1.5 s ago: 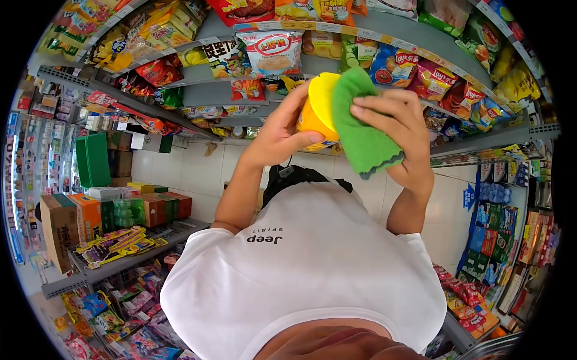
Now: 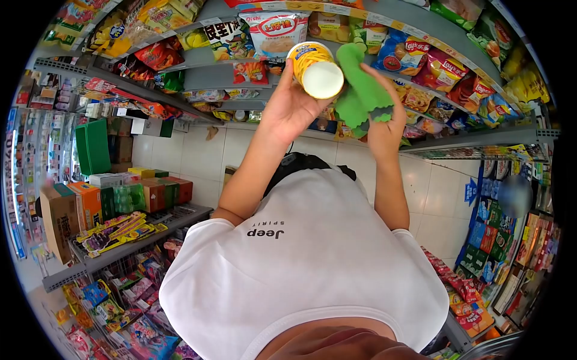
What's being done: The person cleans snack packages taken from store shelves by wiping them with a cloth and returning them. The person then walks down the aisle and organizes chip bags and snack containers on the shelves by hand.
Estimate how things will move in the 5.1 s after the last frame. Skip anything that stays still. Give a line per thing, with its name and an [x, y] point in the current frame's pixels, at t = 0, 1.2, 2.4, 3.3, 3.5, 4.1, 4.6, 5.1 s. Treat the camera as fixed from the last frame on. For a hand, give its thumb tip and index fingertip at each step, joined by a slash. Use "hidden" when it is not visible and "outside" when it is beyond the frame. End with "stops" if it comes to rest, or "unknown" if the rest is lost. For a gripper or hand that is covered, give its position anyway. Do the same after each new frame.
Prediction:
yellow snack cup: [316, 70] [282, 55] hidden hidden hidden hidden hidden hidden
green cleaning cloth: [361, 92] [315, 127] [347, 131] [348, 136] [347, 136] [345, 136] [343, 136] [338, 138]
left hand: [286, 61]/[319, 58] [299, 68]/[252, 37] unknown
right hand: [370, 102]/[369, 68] [328, 125]/[332, 107] [358, 131]/[362, 120] [359, 132]/[362, 123] [358, 134]/[360, 123] [356, 132]/[359, 121] [351, 132]/[355, 119] [347, 134]/[349, 121]

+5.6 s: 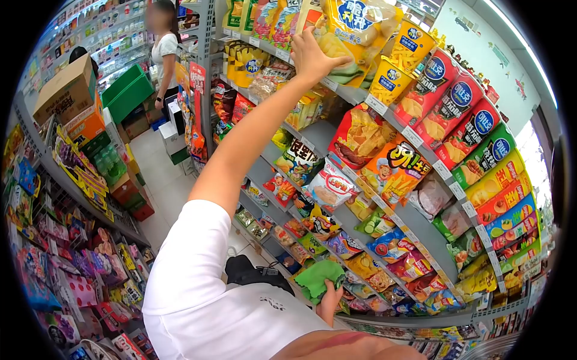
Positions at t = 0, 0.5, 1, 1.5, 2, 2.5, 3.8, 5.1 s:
green cleaning cloth: [318, 279] [317, 279] [317, 279] [319, 278] [319, 278] [317, 277] [321, 285] [315, 313]
large yellow bag of potato sticks: [355, 38] [361, 40] [365, 47] [362, 46] [362, 46] [362, 46] [362, 46] hidden
left hand: [348, 61]/[311, 28] [359, 67]/[322, 33] [356, 66]/[328, 36] [327, 35]/[328, 34] [335, 44]/[334, 39] [333, 38]/[330, 38] [259, 114]/[258, 112] [225, 281]/[221, 283]
right hand: [328, 280]/[333, 273] [326, 280]/[330, 274] [326, 281]/[330, 275] [328, 279]/[334, 272] [326, 278]/[332, 271] [325, 278]/[331, 272] [329, 285]/[334, 279] [317, 310]/[319, 312]

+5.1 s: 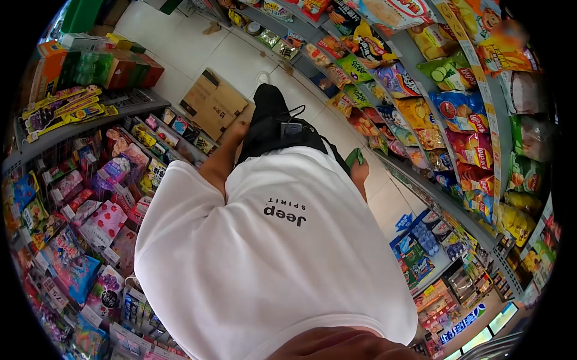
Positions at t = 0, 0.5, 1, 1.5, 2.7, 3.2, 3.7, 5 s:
green cleaning cloth: [354, 159] [350, 172] [343, 163] [325, 186] [320, 186] [311, 189] [324, 180] [337, 161]
left hand: [249, 121]/[246, 124] [245, 131]/[243, 133] [244, 118]/[240, 118] [268, 101]/[263, 99] [262, 101]/[258, 101] [247, 107]/[245, 106] [233, 118]/[232, 116] [230, 135]/[229, 136]
right hand: [356, 158]/[358, 159] [347, 174]/[348, 179] [349, 159]/[350, 160] [323, 184]/[321, 187] [323, 183]/[321, 191] [317, 184]/[316, 189] [329, 177]/[331, 181] [341, 155]/[345, 158]

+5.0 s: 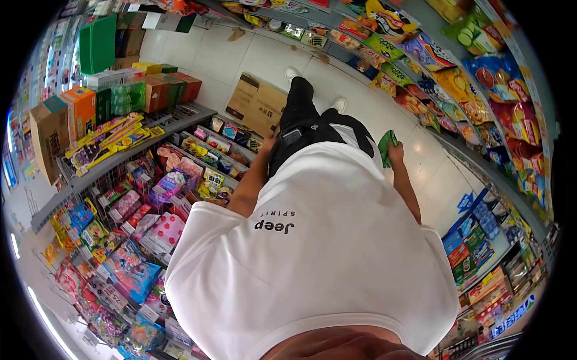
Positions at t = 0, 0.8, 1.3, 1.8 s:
green cleaning cloth: [387, 147] [384, 115] [380, 95] [375, 71]
left hand: [276, 136]/[276, 136] [259, 97]/[262, 100] [261, 92]/[264, 94] [268, 109]/[273, 113]
right hand: [389, 141]/[394, 143] [383, 117]/[389, 119] [397, 105]/[404, 105] [375, 68]/[382, 66]

